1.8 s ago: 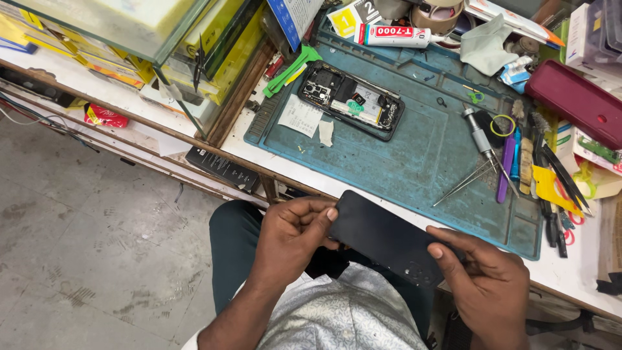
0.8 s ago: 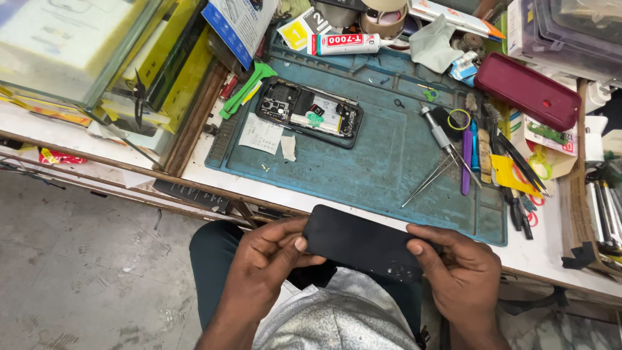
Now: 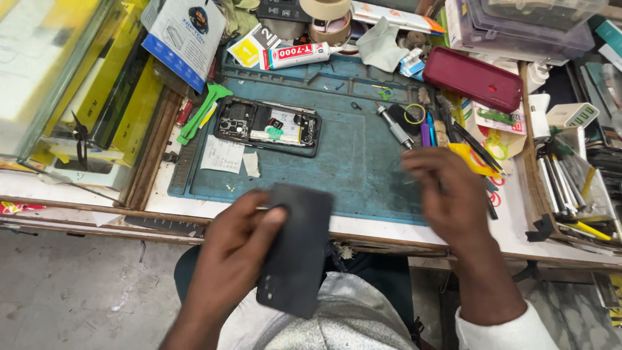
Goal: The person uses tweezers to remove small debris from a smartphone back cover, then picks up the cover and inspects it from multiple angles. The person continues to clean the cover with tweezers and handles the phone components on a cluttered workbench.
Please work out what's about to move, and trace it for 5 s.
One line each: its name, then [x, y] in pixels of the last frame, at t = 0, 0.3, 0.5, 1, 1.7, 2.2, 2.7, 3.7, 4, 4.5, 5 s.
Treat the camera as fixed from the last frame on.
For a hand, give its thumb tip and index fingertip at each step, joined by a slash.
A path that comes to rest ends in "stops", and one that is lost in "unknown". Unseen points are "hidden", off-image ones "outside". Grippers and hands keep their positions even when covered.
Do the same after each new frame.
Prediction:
black phone back cover: [294, 250] [345, 191] [343, 179] [351, 174] [354, 177] [356, 172] stops
silver metal tweezers: [444, 173] [468, 172] [464, 188] [447, 199] [457, 213] [435, 221] [429, 220] [428, 217] [424, 219] [429, 212] [410, 162]
left hand: [283, 211]/[289, 203] [367, 167]/[365, 147] [370, 163]/[371, 145] [372, 194]/[372, 156] [373, 194]/[365, 159] stops
right hand: [420, 173]/[416, 165] [470, 173]/[491, 164] [449, 188]/[458, 172] [439, 198]/[461, 195] [434, 201]/[441, 192] [411, 208]/[419, 197] [405, 205]/[413, 196] [404, 202]/[412, 196] [401, 204]/[408, 197] [406, 200]/[412, 191] [424, 175]/[405, 157]

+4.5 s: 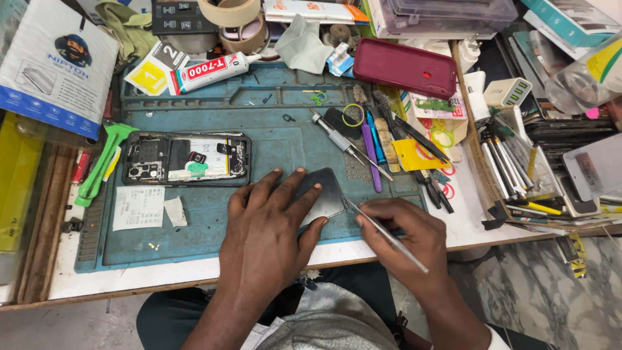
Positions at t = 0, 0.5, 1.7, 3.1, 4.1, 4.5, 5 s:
silver metal tweezers: [386, 234] [354, 181] stops
thin metal scalpel tool: [368, 159] hidden [434, 241] [389, 259] stops
right hand: [361, 221]/[367, 209] [376, 189]/[353, 173] [390, 216]/[393, 206] [363, 236]/[368, 227] stops

